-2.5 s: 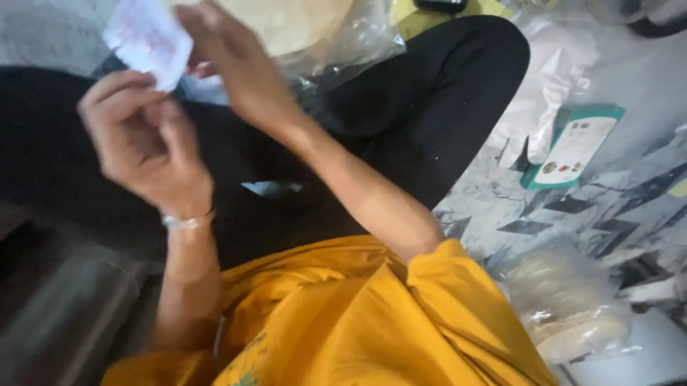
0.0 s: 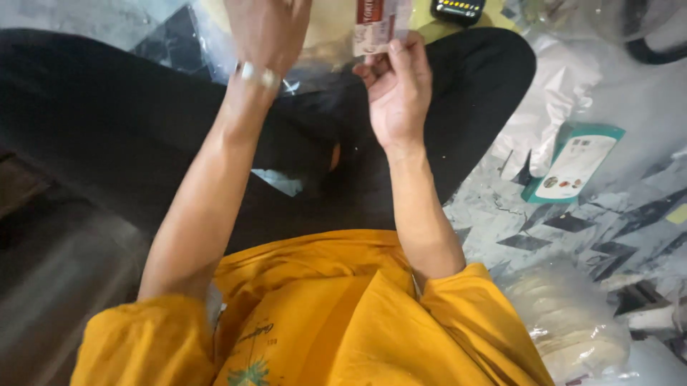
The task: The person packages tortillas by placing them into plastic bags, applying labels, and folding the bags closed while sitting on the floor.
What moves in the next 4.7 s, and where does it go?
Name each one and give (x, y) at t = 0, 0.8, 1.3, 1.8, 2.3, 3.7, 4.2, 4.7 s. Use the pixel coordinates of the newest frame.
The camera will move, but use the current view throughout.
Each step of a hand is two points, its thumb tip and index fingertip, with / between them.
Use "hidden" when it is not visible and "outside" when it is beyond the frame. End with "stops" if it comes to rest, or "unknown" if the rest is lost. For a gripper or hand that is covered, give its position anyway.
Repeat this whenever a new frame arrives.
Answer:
red and white tortilla label: (381, 24) hidden hidden outside outside outside outside (374, 220)
clear bag of tortillas: (317, 32) (317, 32) (317, 32) (317, 12) outside (341, 13) (314, 41) (348, 209)

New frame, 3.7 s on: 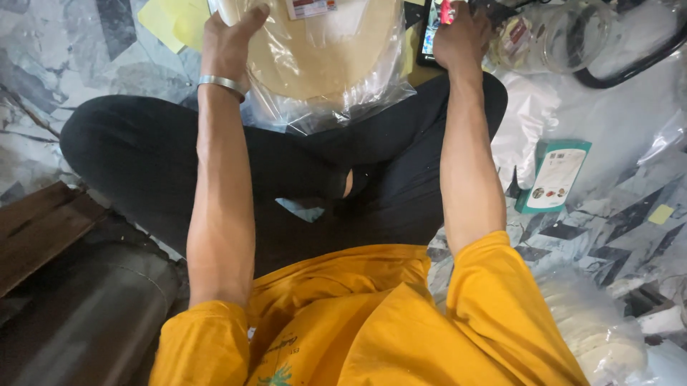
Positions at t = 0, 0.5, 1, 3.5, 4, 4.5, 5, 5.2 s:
red and white tortilla label: (311, 6) (344, 15) (368, 225) hidden hidden hidden hidden hidden
clear bag of tortillas: (322, 54) (302, 78) (345, 220) hidden hidden hidden hidden hidden
red and white tortilla label: hidden hidden hidden hidden hidden (409, 158) (392, 170) (383, 168)
left hand: (258, 10)/(255, 3) (303, 58)/(274, 29) (303, 236)/(310, 208) (250, 37)/(200, 21) (259, 34)/(206, 13) (422, 173)/(412, 127) (382, 193)/(379, 170) (394, 200)/(397, 170)
right hand: (448, 23)/outside (373, 51)/(391, 19) (447, 248)/(434, 204) unknown

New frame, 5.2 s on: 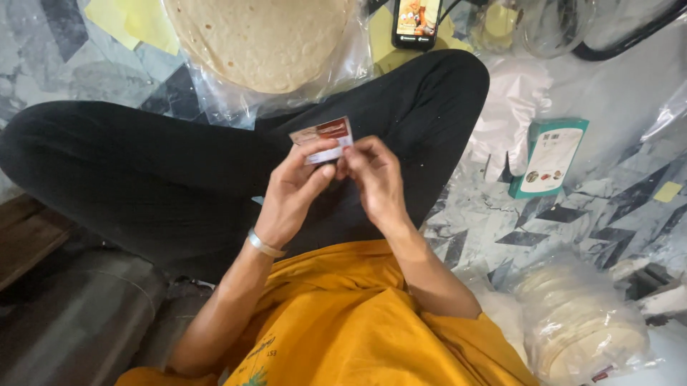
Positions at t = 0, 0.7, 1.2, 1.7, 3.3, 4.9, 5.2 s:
red and white tortilla label: (323, 139) (306, 141) (307, 146) (304, 144) (274, 96) (269, 16) (265, 18)
left hand: (330, 170)/(332, 141) (330, 158)/(329, 144) (334, 163)/(334, 149) (332, 160)/(331, 148) (282, 134)/(277, 127) unknown
right hand: (353, 150)/(350, 153) (346, 158)/(340, 155) (343, 163)/(338, 161) (339, 157)/(335, 155) outside/(381, 9) (307, 0)/(315, 6) (426, 68)/(419, 68)

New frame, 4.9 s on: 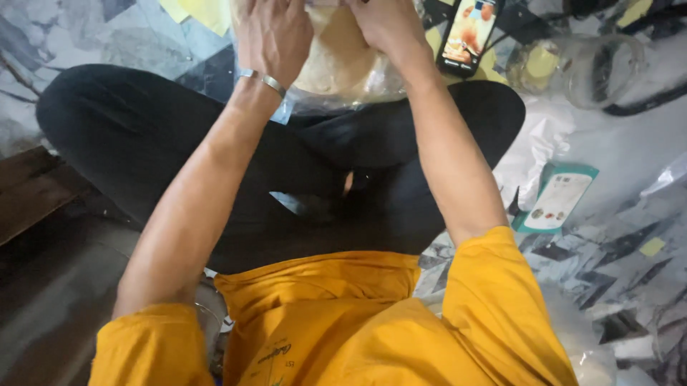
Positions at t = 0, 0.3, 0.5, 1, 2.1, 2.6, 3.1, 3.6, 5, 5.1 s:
clear disposable plastic glove: (531, 150) (531, 150) (531, 150) (598, 125) (475, 192) (458, 165) (479, 161) (467, 171) (449, 154) (450, 160)
right hand: outside (469, 75)/(460, 74) (540, 115)/(540, 107) (527, 114)/(544, 109) (440, 232)/(438, 224) (441, 210)/(442, 193) (465, 188)/(467, 179) (446, 212)/(444, 204) (411, 213)/(410, 206) (415, 217)/(414, 210)

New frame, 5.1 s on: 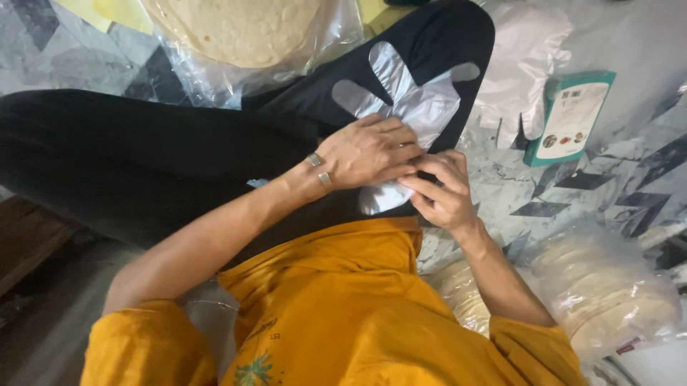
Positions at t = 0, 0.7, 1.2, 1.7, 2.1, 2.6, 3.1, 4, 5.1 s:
clear bag of tortillas: (242, 27) (242, 27) (242, 27) (242, 27) (242, 27) (261, 28) outside outside outside
clear disposable plastic glove: (413, 113) (396, 120) (401, 123) (393, 189) (381, 165) (385, 159) (267, 84) (268, 3) (282, 25)
left hand: (408, 172)/(417, 150) (368, 117)/(367, 105) (390, 169)/(402, 160) (376, 183)/(377, 174) (309, 102)/(309, 82) (277, 70)/(278, 65) (261, 47)/(258, 50) (275, 72)/(280, 57) (283, 87)/(285, 69)
right hand: (407, 186)/(404, 179) (438, 127)/(438, 138) (438, 141)/(449, 126) (397, 196)/(399, 171) (409, 161)/(407, 159) (414, 155)/(410, 150) (282, 47)/(277, 55) (251, 1)/outside (256, 23)/outside

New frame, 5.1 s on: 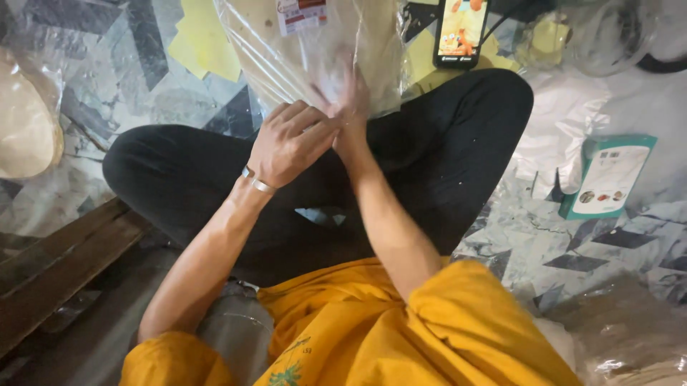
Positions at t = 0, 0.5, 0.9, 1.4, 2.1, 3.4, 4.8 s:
red and white tortilla label: (302, 14) (303, 22) (304, 27) (305, 32) (305, 27) outside hidden
clear bag of tortillas: (311, 48) (320, 70) (307, 84) (313, 72) (301, 75) outside hidden
left hand: (333, 135)/(336, 121) (332, 117)/(331, 107) (344, 51)/(335, 27) (333, 99)/(340, 74) (243, 36)/(224, 37) (348, 66)/(347, 46) (325, 61)/(281, 6)
right hand: (314, 76)/(342, 42) (352, 64)/(315, 51) (387, 154)/(381, 130) (378, 20)/(393, 30) (394, 29)/(391, 35) outside (648, 210)/(650, 206)

